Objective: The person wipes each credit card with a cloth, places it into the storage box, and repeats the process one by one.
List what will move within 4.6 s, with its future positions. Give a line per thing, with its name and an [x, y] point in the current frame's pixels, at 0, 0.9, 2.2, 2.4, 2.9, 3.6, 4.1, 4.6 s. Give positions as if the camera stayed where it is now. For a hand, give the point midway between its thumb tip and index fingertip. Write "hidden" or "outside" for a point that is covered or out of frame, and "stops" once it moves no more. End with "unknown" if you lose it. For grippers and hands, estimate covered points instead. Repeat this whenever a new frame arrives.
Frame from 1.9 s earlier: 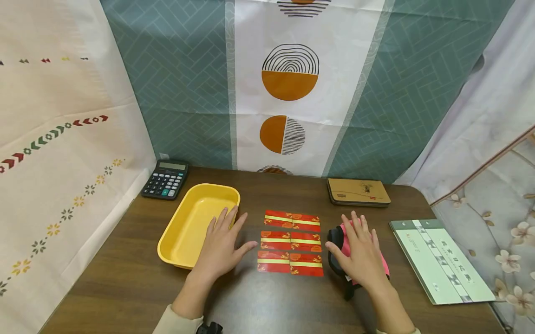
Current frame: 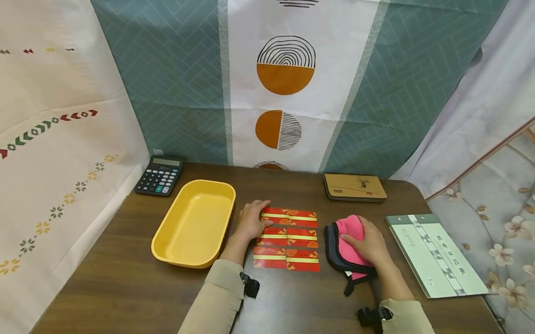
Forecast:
pink cloth with black trim: [350, 247] [350, 246] [333, 242] [328, 241] [311, 231] [321, 231] [319, 239] [347, 231]
red card with gold stripe: [275, 216] [274, 215] [303, 208] [304, 211] [300, 205] [305, 211] [300, 213] [293, 201]
left hand: [269, 211] [268, 212] [293, 201] [298, 205] [298, 209] [300, 210] [295, 210] [278, 204]
right hand: [348, 227] [350, 226] [326, 212] [318, 208] [302, 213] [311, 208] [307, 212] [337, 199]

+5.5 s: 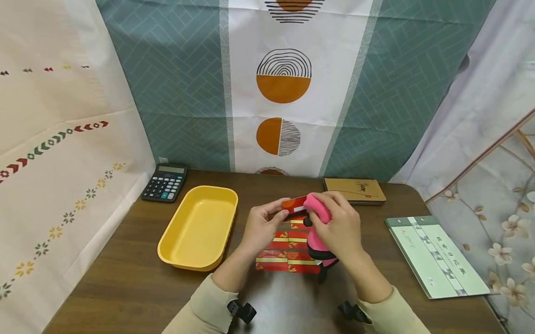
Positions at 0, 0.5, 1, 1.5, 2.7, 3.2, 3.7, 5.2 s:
pink cloth with black trim: [318, 230] [311, 227] [315, 229] [317, 232] [311, 231] [330, 228] [337, 230] [338, 236]
red card with gold stripe: [296, 205] [290, 208] [294, 211] [297, 214] [294, 211] [282, 199] [246, 184] [220, 213]
left hand: [288, 207] [283, 204] [284, 207] [284, 209] [280, 207] [258, 196] [218, 181] [205, 204]
right hand: [307, 205] [298, 204] [305, 205] [307, 208] [301, 207] [324, 201] [333, 203] [332, 210]

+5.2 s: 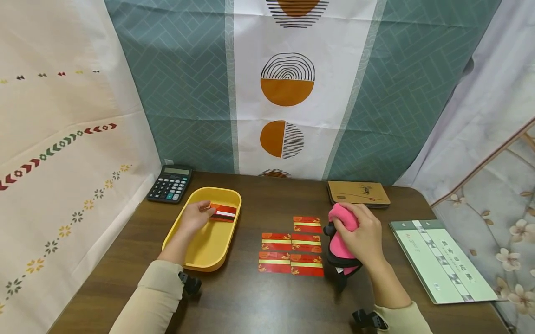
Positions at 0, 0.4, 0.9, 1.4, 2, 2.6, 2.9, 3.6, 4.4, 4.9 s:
pink cloth with black trim: [341, 238] [340, 242] [341, 241] [342, 241] [346, 242] [348, 244] [349, 245] [347, 246] [348, 247] [345, 241]
red card with gold stripe: [307, 225] [307, 225] [307, 225] [307, 225] [307, 225] [309, 224] [306, 223] [300, 220] [299, 222] [295, 219]
left hand: [209, 206] [213, 197] [229, 196] [242, 195] [292, 206] [300, 218] [299, 221] [294, 221] [291, 217] [290, 214]
right hand: [335, 212] [334, 216] [335, 215] [335, 215] [340, 215] [342, 217] [342, 219] [341, 220] [342, 221] [341, 214]

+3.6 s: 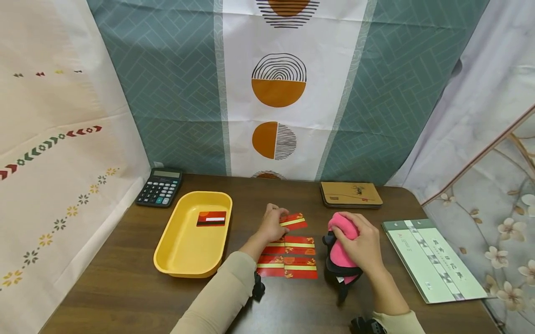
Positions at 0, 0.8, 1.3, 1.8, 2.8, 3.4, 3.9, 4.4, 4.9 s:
pink cloth with black trim: [340, 248] [342, 249] [338, 243] [329, 231] [326, 227] [309, 241] [321, 236] [321, 234] [307, 249]
red card with gold stripe: [293, 222] [292, 225] [289, 222] [305, 206] [309, 207] [313, 209] [303, 216] [302, 217] [304, 212]
left hand: [287, 223] [284, 219] [283, 216] [299, 204] [300, 204] [299, 211] [295, 215] [292, 216] [288, 214]
right hand: [334, 222] [335, 223] [335, 215] [324, 205] [320, 204] [299, 223] [314, 210] [314, 207] [302, 224]

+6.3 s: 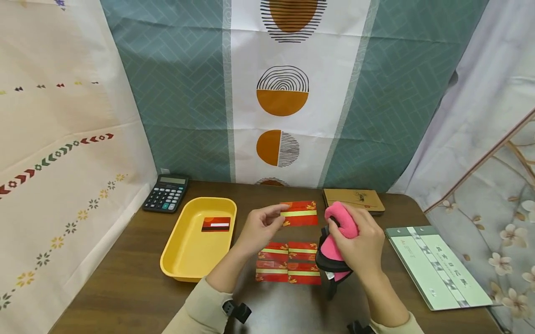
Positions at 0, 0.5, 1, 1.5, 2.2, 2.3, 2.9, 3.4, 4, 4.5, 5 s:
pink cloth with black trim: [335, 241] [331, 247] [320, 244] [321, 238] [309, 240] [308, 238] [323, 237] [317, 234] [317, 235] [311, 238] [330, 238]
left hand: [285, 213] [281, 210] [285, 216] [286, 214] [294, 218] [296, 217] [287, 212] [291, 213] [291, 215] [294, 214] [276, 212]
right hand: [333, 213] [326, 220] [313, 219] [314, 213] [297, 220] [298, 217] [314, 215] [310, 210] [312, 211] [304, 214] [325, 211]

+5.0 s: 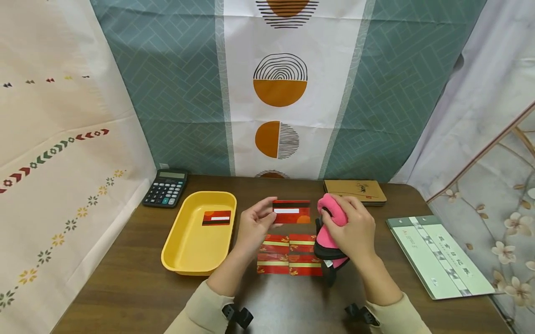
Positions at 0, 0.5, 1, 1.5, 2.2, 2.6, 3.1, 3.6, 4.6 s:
red card with gold stripe: [292, 212] [251, 203] [216, 199] [215, 215] [219, 219] stops
red card with gold stripe: [276, 243] [276, 243] [276, 243] [276, 243] [276, 243] [276, 243] [276, 243] [276, 243] [270, 233]
left hand: [275, 206] [235, 195] [201, 195] [202, 208] [205, 204] [231, 197] [265, 210] [272, 231] [266, 238]
right hand: [325, 205] [334, 206] [331, 206] [330, 207] [332, 208] [336, 208] [335, 207] [335, 209] [331, 211]

